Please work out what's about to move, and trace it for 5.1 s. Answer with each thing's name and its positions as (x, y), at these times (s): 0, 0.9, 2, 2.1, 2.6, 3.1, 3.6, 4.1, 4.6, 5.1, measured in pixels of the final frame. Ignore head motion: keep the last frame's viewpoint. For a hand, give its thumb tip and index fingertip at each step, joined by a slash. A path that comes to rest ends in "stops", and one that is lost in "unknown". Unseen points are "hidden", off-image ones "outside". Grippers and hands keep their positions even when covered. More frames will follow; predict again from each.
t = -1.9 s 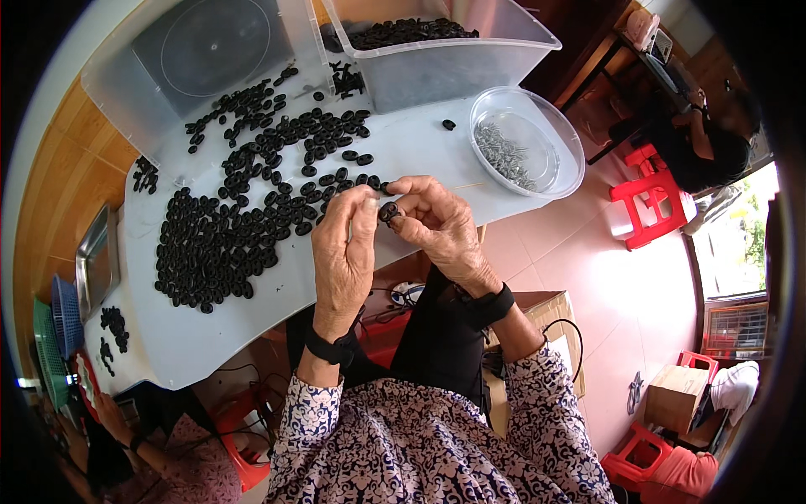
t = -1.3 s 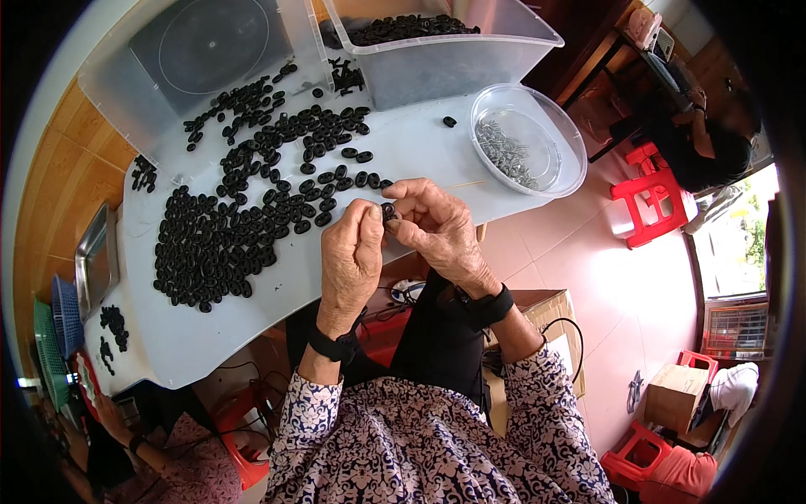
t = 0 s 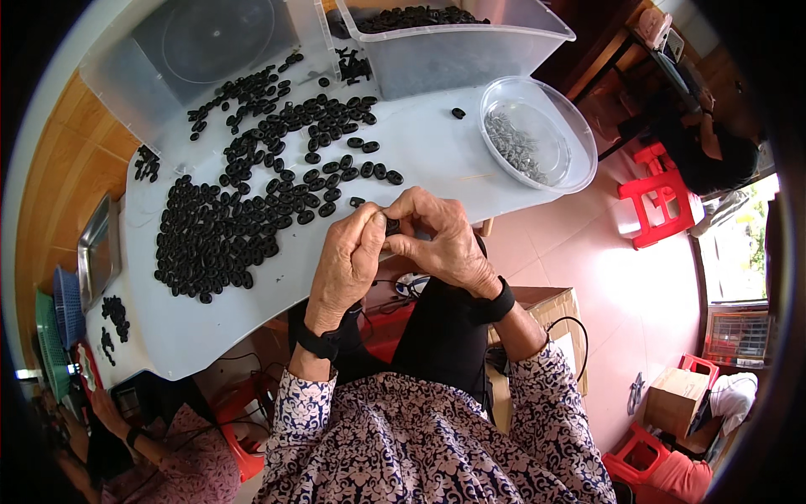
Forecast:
black oval plastic shell: (392, 226) (400, 206) hidden hidden hidden hidden hidden hidden hidden hidden
small black plastic insert: hidden hidden hidden hidden (366, 208) (354, 217) (376, 224) (374, 228) (378, 231) (369, 229)
left hand: (382, 213)/(378, 226) (388, 213)/(389, 234) (379, 234)/(378, 248) (375, 235)/(372, 244) (366, 217)/(363, 211) (351, 219)/(355, 216) (371, 231)/(370, 227) (368, 236)/(367, 226) (373, 240)/(371, 228) (366, 237)/(362, 223)
right hand: (380, 244)/(393, 221) (405, 205)/(403, 199) (372, 209)/(372, 195) (370, 209)/(372, 199) (377, 206)/(370, 201) (368, 212)/(365, 212) (387, 178)/(385, 160) (332, 139)/(323, 112) (310, 141)/(299, 127) (374, 113)/(375, 115)

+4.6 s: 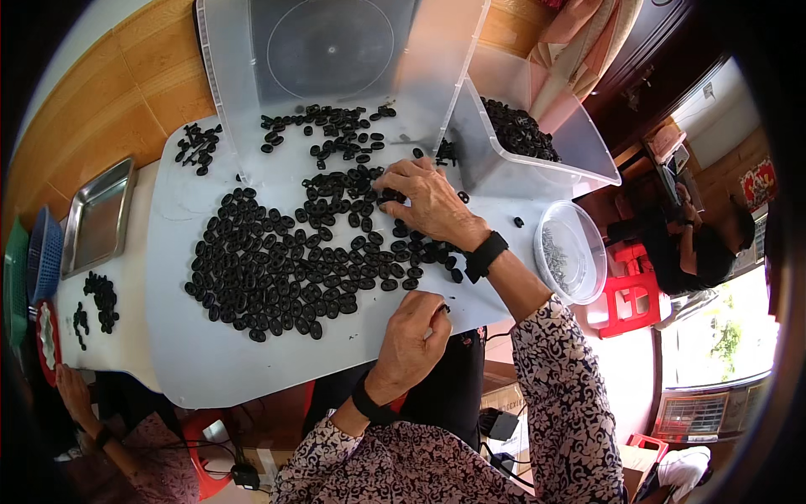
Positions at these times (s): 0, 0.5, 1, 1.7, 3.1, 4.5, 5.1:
small black plastic insert: (446, 309) (438, 305) (425, 298) (421, 297) (436, 300) stops
left hand: (439, 315)/(441, 305) (432, 311)/(434, 299) (419, 301)/(418, 298) (415, 300)/(416, 297) (431, 304)/(431, 301) (444, 308)/(442, 312) (442, 306)/(441, 308)
right hand: (391, 204)/(384, 187) (468, 208)/(464, 207) (567, 248)/(563, 244) (558, 250)/(555, 247) (492, 270)/(479, 279) (447, 294)/(445, 303) (449, 289)/(443, 298)

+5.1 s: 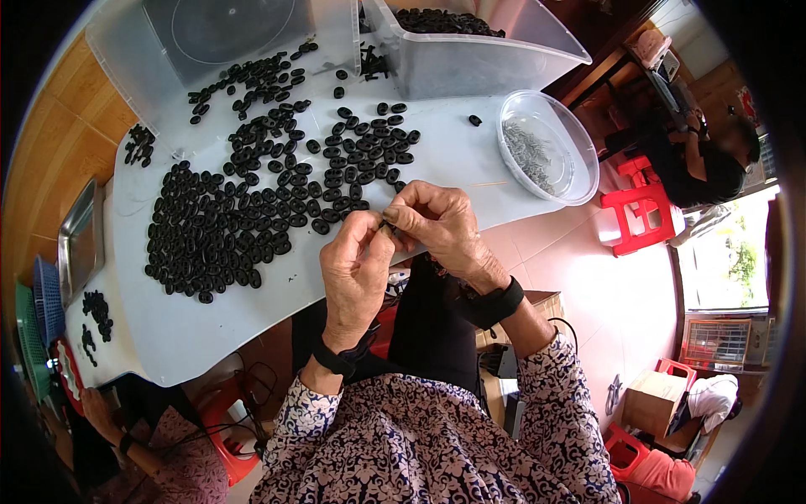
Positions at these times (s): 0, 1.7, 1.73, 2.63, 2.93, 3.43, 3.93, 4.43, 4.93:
black oval plastic shell: hidden (347, 221) (348, 221) (375, 219) (371, 216) (381, 205) (376, 206) (382, 218) (385, 218)
left hand: (387, 229)/(388, 232) (346, 234)/(340, 216) (346, 234)/(340, 216) (372, 223)/(369, 208) (360, 208)/(364, 197) (369, 206)/(367, 202) (370, 210)/(371, 224) (374, 220)/(371, 228) (377, 214)/(373, 229)
right hand: (390, 208)/(390, 220) (396, 205)/(391, 207) (396, 206)/(390, 207) (389, 223)/(385, 217) (387, 227)/(384, 212) (394, 217)/(395, 199) (393, 219)/(390, 198) (392, 229)/(386, 203) (393, 230)/(385, 207)

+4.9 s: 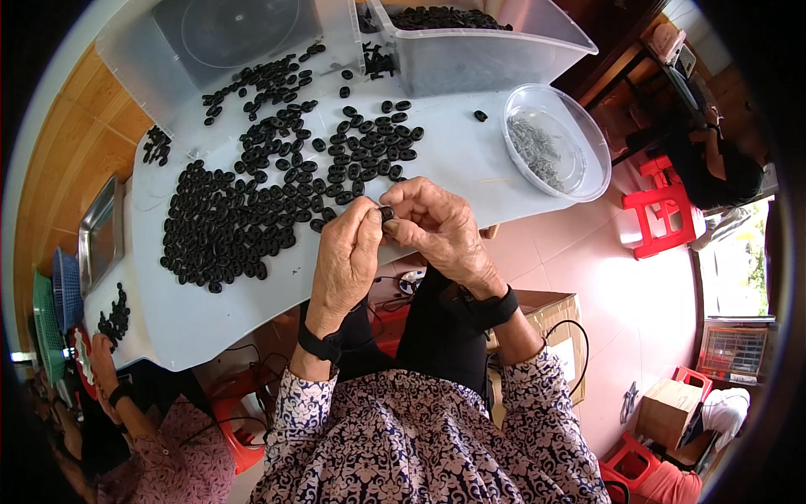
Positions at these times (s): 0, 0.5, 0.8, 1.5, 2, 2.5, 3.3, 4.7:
left hand: (377, 210)/(375, 224) (375, 212)/(372, 223) (375, 214)/(372, 223) (379, 218)/(380, 222) (379, 216)/(380, 222) (383, 216)/(379, 231) (372, 223)/(372, 240) (388, 237)/(379, 244)
right hand: (394, 225)/(386, 203) (378, 247)/(386, 215) (377, 247)/(390, 219) (378, 244)/(400, 225) (376, 239)/(400, 223) (392, 225)/(391, 219) (386, 133)/(377, 122) (414, 119)/(403, 115)

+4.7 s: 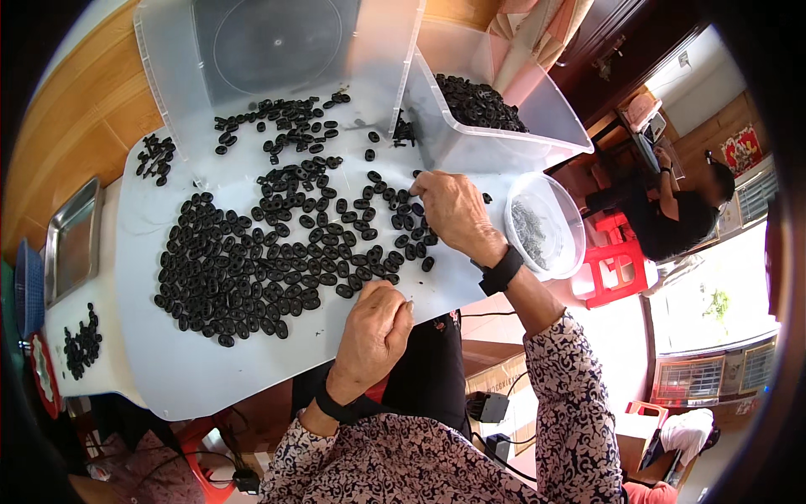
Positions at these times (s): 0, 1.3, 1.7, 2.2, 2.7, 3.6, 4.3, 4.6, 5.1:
small black plastic insert: hidden hidden hidden hidden hidden (383, 285) (400, 293) (397, 294) (394, 297)
left hand: (408, 305)/(400, 311) (417, 309)/(410, 310) (415, 309)/(410, 308) (417, 306)/(409, 307) (411, 303)/(405, 302) (375, 287)/(381, 289) (396, 292)/(397, 297) (394, 294)/(396, 297) (390, 298)/(391, 299)
right hand: (430, 193)/(419, 187) (367, 193)/(358, 177) (357, 182)/(355, 177) (361, 188)/(356, 184) (356, 199)/(355, 194) (398, 292)/(391, 276) (431, 272)/(433, 270) (552, 208)/(549, 209) (528, 199)/(528, 200)

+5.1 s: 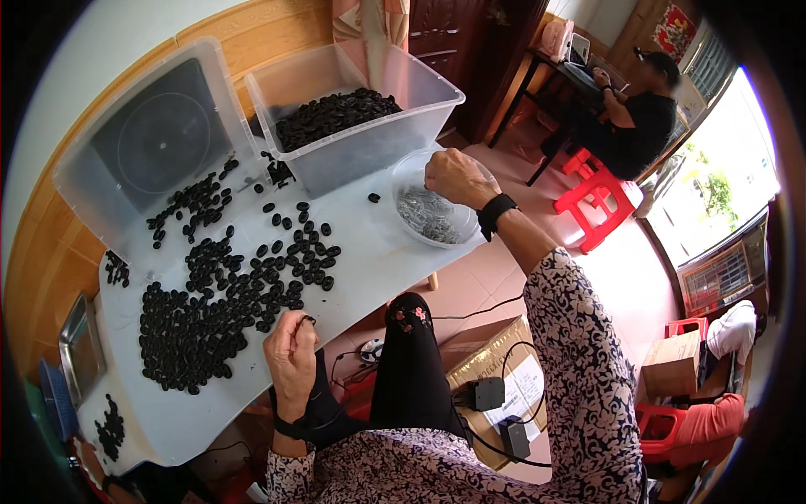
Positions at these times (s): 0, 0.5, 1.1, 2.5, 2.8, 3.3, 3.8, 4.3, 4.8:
small black plastic insert: (310, 320) (311, 319) (313, 316) (312, 312) (313, 313) (312, 312) (305, 310) (320, 293) (312, 298)
left hand: (305, 322)/(308, 323) (307, 321)/(309, 321) (309, 319)/(312, 319) (311, 317)/(315, 316) (319, 321)/(321, 321) (311, 318)/(318, 317) (299, 314)/(309, 312) (271, 317)/(269, 308) (298, 313)/(292, 301)
right hand: (434, 177)/(436, 177) (453, 169)/(454, 169) (445, 173)/(453, 171) (318, 304)/(316, 302) (313, 306)/(320, 309) (313, 302)/(316, 309) (309, 309)/(310, 311) (321, 289)/(320, 291) (315, 299)/(308, 292)

